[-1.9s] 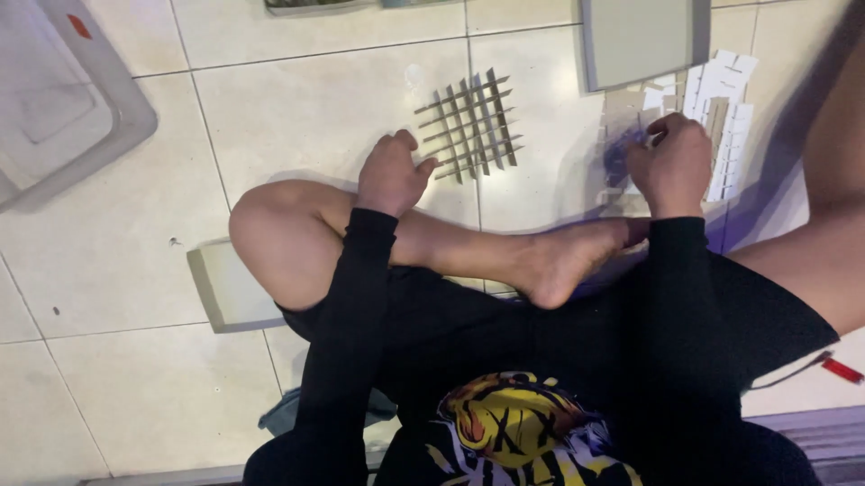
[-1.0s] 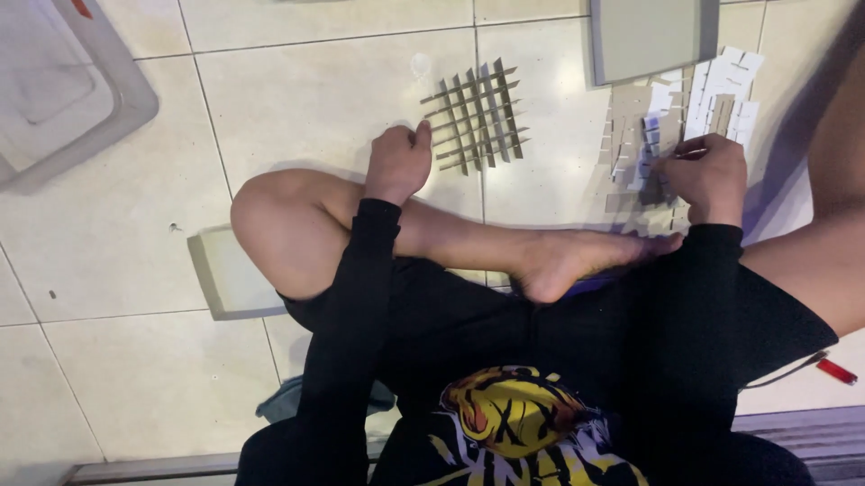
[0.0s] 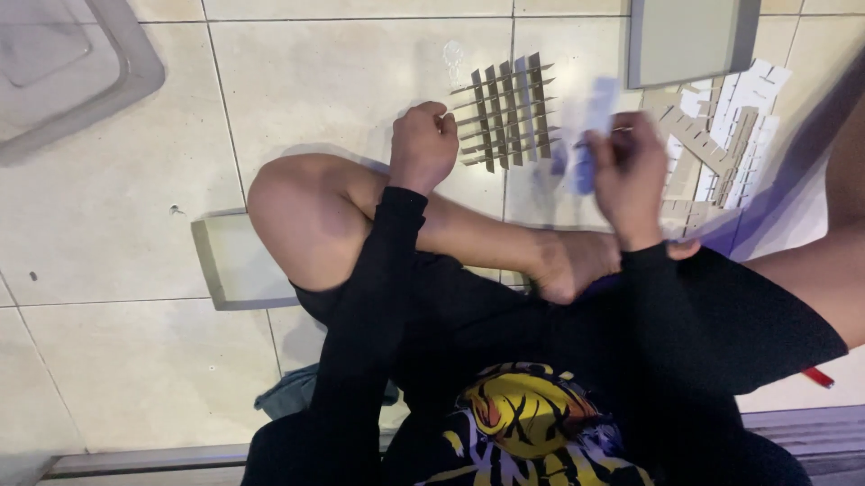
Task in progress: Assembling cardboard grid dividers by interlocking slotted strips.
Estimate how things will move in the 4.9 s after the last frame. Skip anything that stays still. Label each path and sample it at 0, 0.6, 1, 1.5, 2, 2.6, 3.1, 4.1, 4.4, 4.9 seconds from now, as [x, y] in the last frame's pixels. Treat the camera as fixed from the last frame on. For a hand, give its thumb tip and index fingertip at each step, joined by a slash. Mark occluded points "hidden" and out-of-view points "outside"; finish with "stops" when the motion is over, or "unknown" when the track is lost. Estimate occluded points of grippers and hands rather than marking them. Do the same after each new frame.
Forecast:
white slotted cardboard strip: [592, 135] [477, 112] [475, 112] [472, 112] [471, 112] [472, 116] [472, 117] [472, 120] stops
left hand: [451, 117]/[445, 113] [454, 101]/[453, 86] [457, 100]/[457, 93] [457, 100]/[458, 94] [456, 99]/[458, 95] [454, 99]/[458, 94] [457, 101]/[458, 95] [458, 104]/[461, 97] [455, 105]/[460, 98] [452, 116]/[448, 109]
right hand: [592, 135]/[604, 126] [480, 123]/[483, 128] [477, 124]/[482, 129] [475, 117]/[481, 126] [481, 142]/[487, 121] [478, 150]/[483, 132] [478, 146]/[478, 117] [478, 149]/[477, 122] [477, 148]/[474, 125] [509, 183]/[503, 163]

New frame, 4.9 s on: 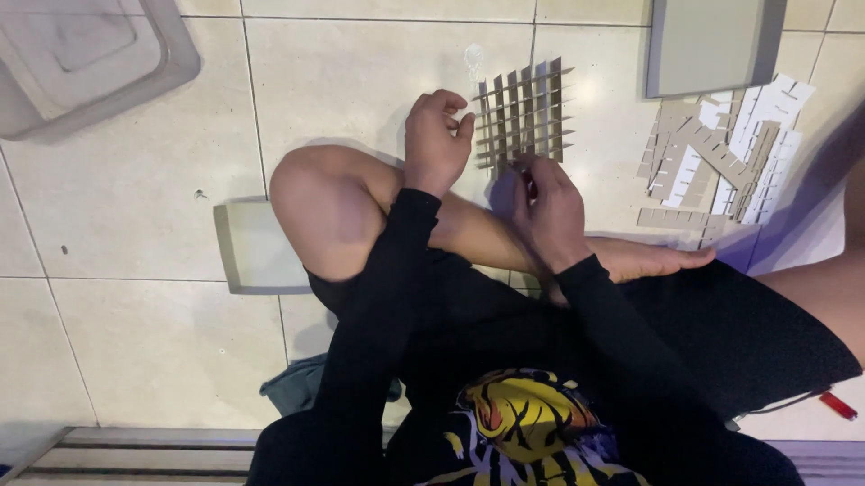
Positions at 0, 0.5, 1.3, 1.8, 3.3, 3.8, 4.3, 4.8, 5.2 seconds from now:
cardboard grid divider: [522, 116] [524, 116] [519, 113] [520, 113] [494, 110] [707, 148] [731, 159] [562, 170] [524, 142]
shallow grey cardboard box: [714, 39] [714, 39] [714, 39] [714, 39] [714, 39] [714, 39] [647, 61] [536, 159] [535, 148]
left hand: [468, 114]/[464, 107] [475, 165]/[482, 161] [471, 150]/[473, 143] [478, 162]/[481, 171] [497, 153]/[488, 143] [612, 80]/[649, 59] [593, 108]/[602, 105] [485, 157]/[472, 107] [489, 132]/[490, 95]
right hand: [521, 180]/[516, 161] [492, 185]/[499, 166] [499, 175]/[499, 162] [495, 173]/[497, 166] [515, 166]/[516, 144] [705, 167]/[700, 165] [729, 174]/[722, 171] [583, 206]/[584, 195] [555, 182]/[555, 167]

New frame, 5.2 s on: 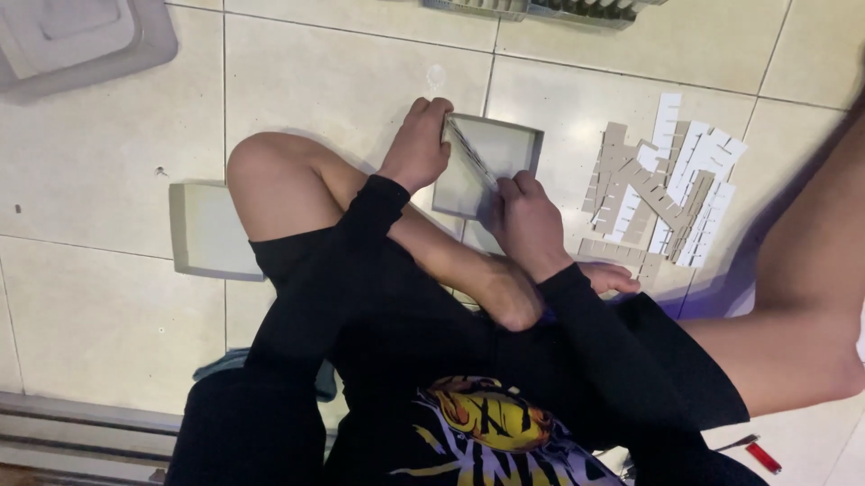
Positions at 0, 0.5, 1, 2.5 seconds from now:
cardboard grid divider: [476, 159] [474, 142] [490, 157] [492, 147]
shallow grey cardboard box: [488, 167] [492, 151] stops
left hand: [444, 146]/[448, 112] [443, 136]/[447, 99] [438, 131]/[447, 93] [457, 135]/[450, 98]
right hand: [499, 200]/[501, 186] [499, 175]/[503, 165] [541, 240]/[565, 205] [531, 193]/[533, 183]

